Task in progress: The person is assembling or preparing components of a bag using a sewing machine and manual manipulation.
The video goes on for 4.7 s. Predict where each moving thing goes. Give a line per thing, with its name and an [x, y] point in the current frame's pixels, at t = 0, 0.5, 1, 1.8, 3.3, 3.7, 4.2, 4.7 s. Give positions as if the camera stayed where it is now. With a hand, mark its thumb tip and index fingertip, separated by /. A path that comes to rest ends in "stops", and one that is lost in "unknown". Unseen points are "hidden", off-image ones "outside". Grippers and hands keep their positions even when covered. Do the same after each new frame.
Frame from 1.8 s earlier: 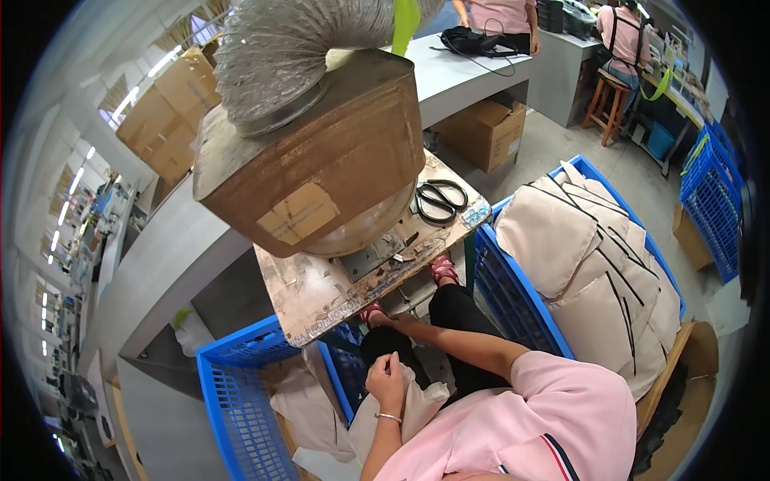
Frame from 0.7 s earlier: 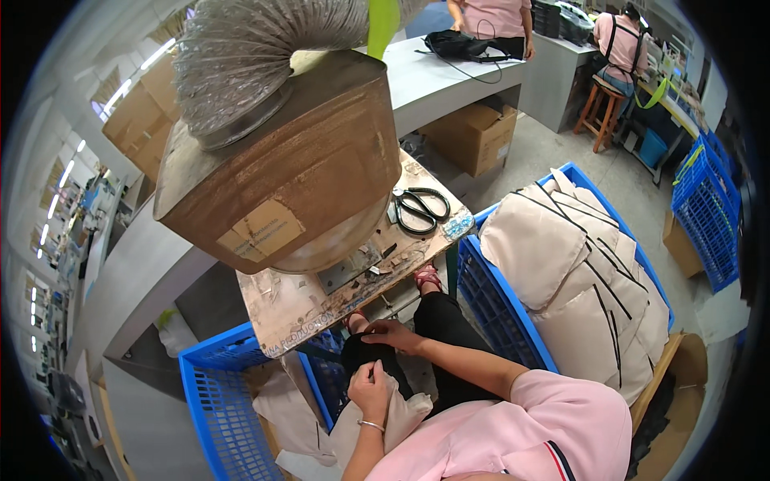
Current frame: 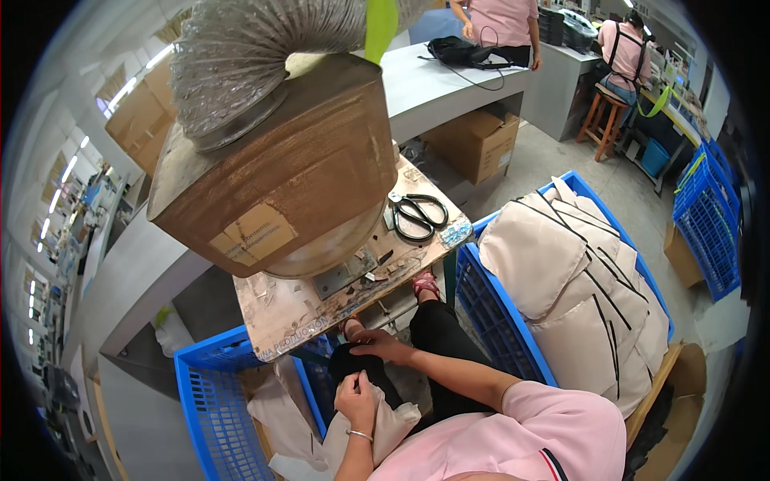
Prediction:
beige fabric panel with black trim: [383, 427] [380, 428] [381, 430] [380, 430] [378, 433] [377, 432] [377, 434] [394, 444]
left hand: [363, 374]/[361, 377] [357, 376]/[355, 379] [358, 377]/[357, 380] [357, 376]/[356, 378] [353, 381]/[354, 383] [353, 380]/[354, 382] [352, 380]/[352, 382] [370, 392]/[370, 394]
right hand: [353, 352]/[350, 343] [349, 357]/[347, 346] [348, 358]/[347, 346] [348, 354]/[349, 345] [370, 409]/[375, 408] [372, 412]/[379, 415] [369, 412]/[373, 417] [386, 426]/[388, 418]

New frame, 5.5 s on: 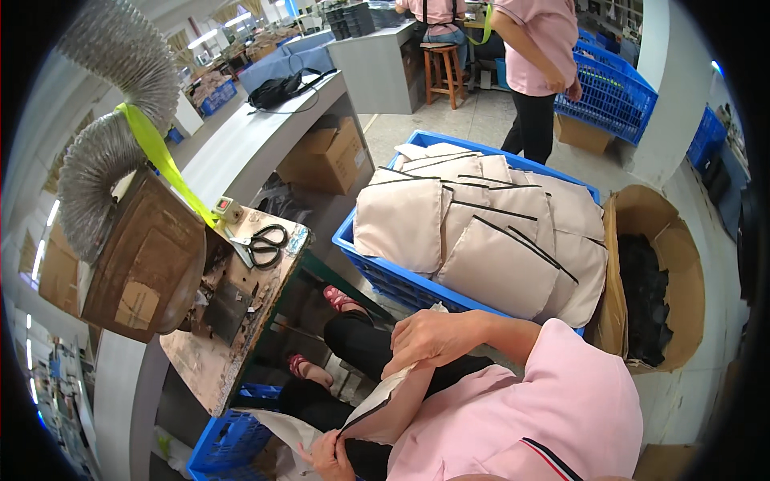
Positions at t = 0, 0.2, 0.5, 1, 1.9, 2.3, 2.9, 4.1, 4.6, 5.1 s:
beige fabric panel with black trim: [392, 403] [393, 407] [389, 425] [384, 422] [308, 323] [269, 299] [274, 287] [553, 268] stops
beige fabric panel with black trim: [286, 433] [284, 439] [282, 464] outside [281, 398] [270, 381] [268, 374] [335, 433] [340, 426] [341, 425]
left hand: [340, 440]/[336, 432] [337, 446]/[333, 438] outside outside [245, 335]/[246, 339] [223, 318]/[224, 315] [205, 322]/[199, 313] [347, 368]/[350, 366] stops
right hand: [411, 374]/[383, 376] [411, 386]/[390, 388] [398, 417]/[376, 422] [399, 399]/[374, 404] [256, 307]/[256, 298] [230, 293]/[229, 290] [232, 268]/[231, 267] [524, 274]/[536, 247] [525, 318]/[534, 295] [529, 319]/[532, 304]

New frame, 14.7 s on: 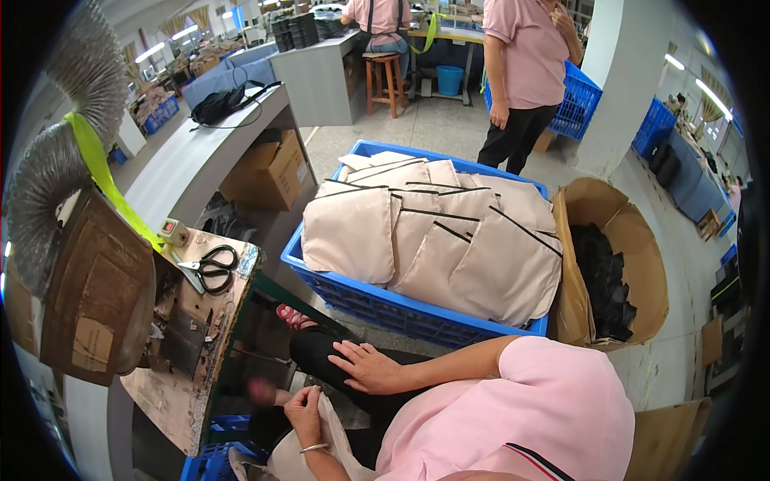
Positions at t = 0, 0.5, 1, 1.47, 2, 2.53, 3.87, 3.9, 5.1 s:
beige fabric panel with black trim: [322, 447] [323, 448] [324, 448] [324, 449] [326, 441] [326, 441] [331, 443] [331, 443] [362, 402]
left hand: [316, 389]/[315, 389] [316, 388]/[316, 390] [317, 388]/[317, 390] [317, 388]/[316, 390] [318, 386]/[318, 388] [318, 385]/[317, 387] [318, 388]/[314, 385] [317, 388]/[313, 386] [298, 438]/[299, 438]

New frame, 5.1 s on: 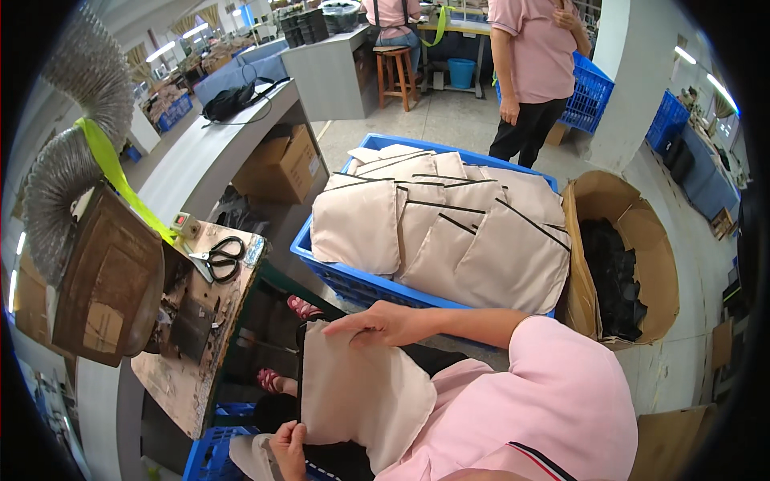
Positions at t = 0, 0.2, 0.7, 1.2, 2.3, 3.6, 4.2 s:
beige fabric panel with black trim: [361, 391] [370, 389] [366, 430] [381, 373] [429, 299] [256, 308] [236, 301]
beige fabric panel with black trim: [253, 457] [260, 462] [277, 468] [272, 461] [339, 467] [238, 411] [224, 396]
left hand: [299, 424]/[300, 424] [313, 438]/[306, 431] outside [324, 460]/[327, 458] [379, 390]/[377, 386] [206, 351]/[201, 346] [183, 340]/[184, 333]
right hand: [357, 346]/[324, 332] [359, 345]/[321, 335] [341, 414]/[311, 425] [362, 329]/[328, 334] [461, 244]/[462, 246] [211, 300]/[207, 296] [190, 296]/[187, 291]

